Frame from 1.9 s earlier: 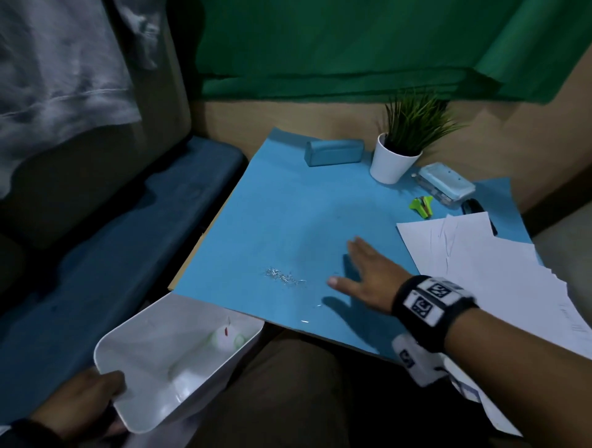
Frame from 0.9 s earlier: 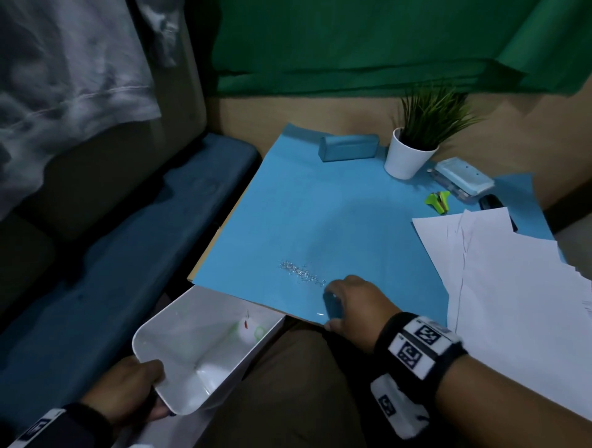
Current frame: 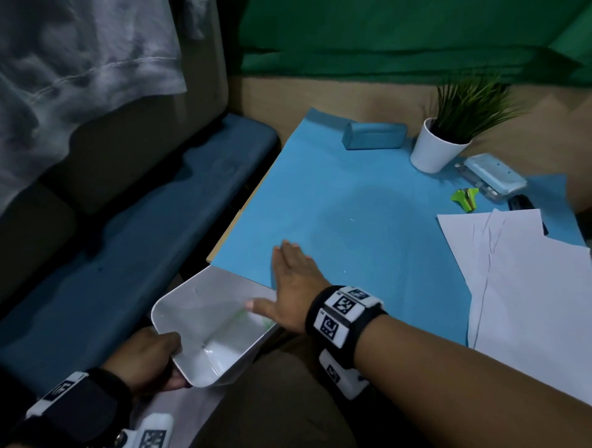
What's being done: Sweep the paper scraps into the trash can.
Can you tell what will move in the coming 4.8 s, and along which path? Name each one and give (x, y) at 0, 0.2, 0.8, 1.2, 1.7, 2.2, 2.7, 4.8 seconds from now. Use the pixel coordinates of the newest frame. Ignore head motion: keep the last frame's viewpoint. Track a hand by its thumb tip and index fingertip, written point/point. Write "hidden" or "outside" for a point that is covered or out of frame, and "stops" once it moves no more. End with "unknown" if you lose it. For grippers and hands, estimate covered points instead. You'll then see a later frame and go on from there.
white plastic trash can: (215, 325) (213, 324) (216, 326) (202, 322) (223, 323) (215, 322) stops
left hand: (176, 356)/(191, 356) (179, 353)/(193, 352) (183, 358)/(195, 350) (185, 355)/(197, 353) (184, 357)/(196, 356) (182, 356)/(196, 357) (183, 349)/(198, 346) (178, 347)/(193, 339)
right hand: (247, 302)/(276, 245) (241, 301)/(258, 243) (262, 306)/(308, 257) (211, 321)/(237, 261) (347, 311)/(340, 307) (261, 277)/(249, 276) (332, 218)/(337, 205) (299, 285)/(329, 254)

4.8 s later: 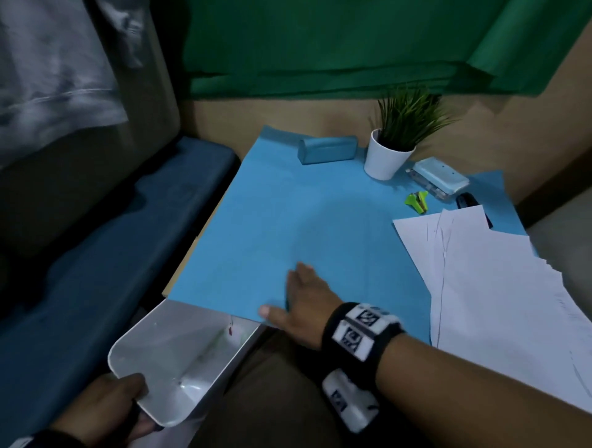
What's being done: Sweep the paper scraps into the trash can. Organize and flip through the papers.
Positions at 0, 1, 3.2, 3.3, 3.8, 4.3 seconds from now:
stack of white papers: (500, 300) (500, 300) (500, 300) (497, 301) (484, 307) (514, 278)
left hand: (137, 395)/(154, 383) (148, 397)/(166, 387) unknown
right hand: (263, 308)/(293, 271) (266, 388)/(291, 314) unknown

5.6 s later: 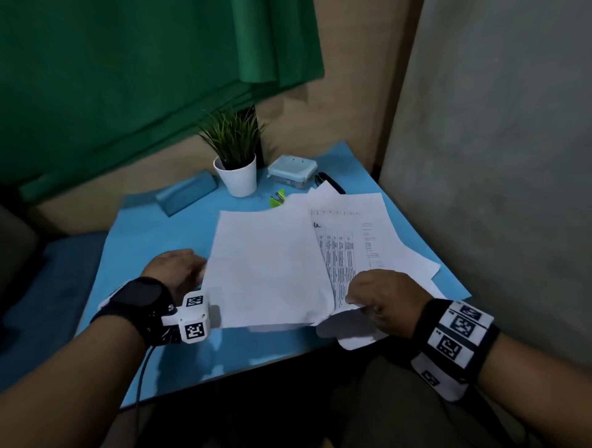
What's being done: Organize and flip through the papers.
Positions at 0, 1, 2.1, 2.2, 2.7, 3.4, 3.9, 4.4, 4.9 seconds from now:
green staple remover: (278, 198) hidden hidden hidden (252, 222) (248, 237) (236, 229) stops
stack of white papers: (268, 268) (180, 259) (252, 285) (250, 285) (238, 298) (253, 308) (246, 302) (250, 300) (251, 301)
left hand: (201, 258)/(204, 256) (149, 171)/(134, 199) (206, 271)/(207, 269) (201, 271)/(203, 270) (195, 262)/(191, 259) (230, 238)/(228, 231) (224, 237)/(225, 232) stops
right hand: (367, 306)/(355, 309) (191, 180)/(169, 112) (265, 198)/(272, 186) (269, 196)/(274, 183) (251, 224)/(250, 210) (241, 249)/(242, 222) (230, 243)/(242, 228) (227, 236)/(241, 227) (231, 235)/(244, 228)

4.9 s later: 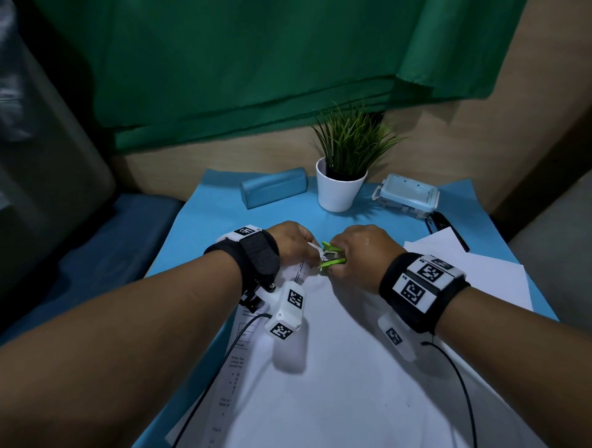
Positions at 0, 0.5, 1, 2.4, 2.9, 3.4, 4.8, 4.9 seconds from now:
green staple remover: (331, 256) (326, 258) (347, 248) (417, 297) (440, 311) (442, 322) (479, 336) (479, 336)
stack of white papers: (324, 356) (321, 355) (318, 351) (317, 368) (318, 379) (318, 379) (311, 381) (297, 322)
left hand: (318, 259)/(317, 257) (312, 260)/(314, 260) (305, 250)/(308, 236) (277, 283)/(279, 284) (226, 301)/(229, 292) (194, 330)/(202, 327) (280, 326)/(274, 311) (269, 280)/(262, 264)
right hand: (325, 264)/(342, 260) (321, 265)/(334, 263) (344, 254)/(350, 255) (409, 313)/(412, 300) (438, 328)/(450, 324) (419, 371)/(413, 328) (322, 378)/(328, 319) (342, 330)/(353, 289)

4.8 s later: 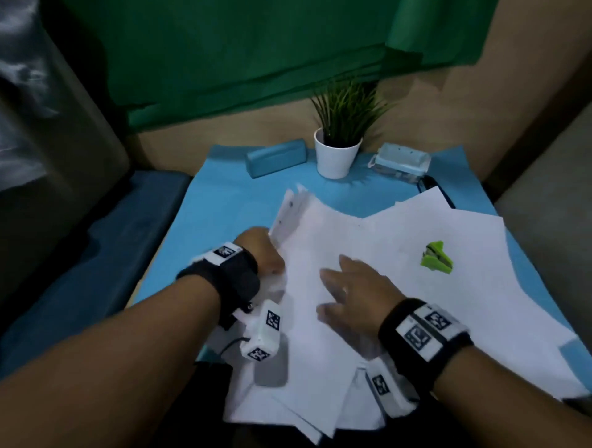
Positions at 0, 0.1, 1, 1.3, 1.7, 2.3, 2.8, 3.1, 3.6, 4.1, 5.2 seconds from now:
stack of white papers: (310, 314) (296, 263) (175, 196) (314, 282) (329, 290) (343, 303) (352, 299) (361, 293) (323, 256) (243, 241) (215, 255)
left hand: (283, 269)/(277, 258) (272, 228)/(265, 215) (143, 178)/(109, 189) (269, 261)/(268, 257) (254, 245)/(258, 250) (264, 243)/(256, 249) (247, 241)/(251, 241) (154, 156)/(156, 152) (249, 135)/(252, 163) (228, 153)/(211, 153) (184, 220)/(177, 223)
right hand: (318, 308)/(324, 265) (334, 268)/(345, 238) (283, 289)/(299, 290) (354, 247)/(362, 248) (392, 248)/(394, 261) (409, 262)/(407, 256) (417, 267)/(430, 274) (434, 260)/(430, 262) (389, 202)/(396, 219) (317, 223)/(341, 237) (377, 218)/(381, 216)

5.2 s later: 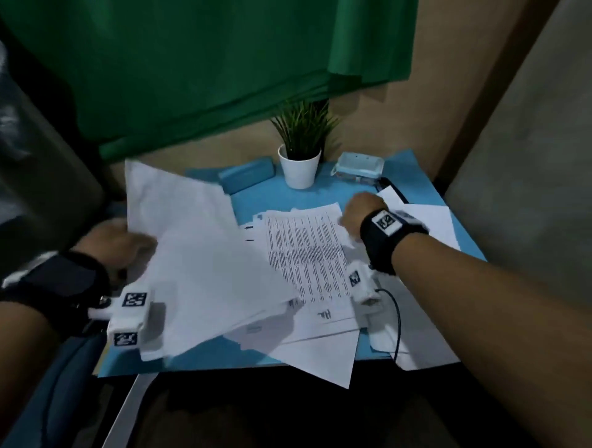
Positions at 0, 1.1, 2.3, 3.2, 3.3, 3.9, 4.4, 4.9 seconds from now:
stack of white papers: (194, 268) (230, 304) (214, 279) (177, 303) (179, 305) (211, 306) (212, 309) (219, 314)
sheet printed with a table: (305, 263) (247, 287) (221, 276) (181, 294) (182, 292) hidden hidden hidden
printed form with blacked-out lines: (252, 238) (252, 238) (319, 275) (294, 227) (276, 206) (223, 308) (212, 309) (221, 313)
blank white sheet: (319, 356) (319, 356) (319, 356) (319, 356) (319, 356) (319, 356) (317, 296) (345, 235)
left hand: (163, 239)/(156, 243) (180, 246)/(198, 259) (185, 271)/(195, 258) (132, 288)/(140, 275) (131, 290)/(141, 273) (184, 273)/(199, 283) (167, 295)/(174, 279) (175, 290)/(182, 281)
right hand: (338, 219)/(342, 217) (289, 261)/(301, 266) (322, 215)/(342, 211) (325, 191)/(329, 188) (310, 163)/(315, 156) (250, 247)/(251, 241) (345, 249)/(366, 226) (341, 121)/(347, 108)

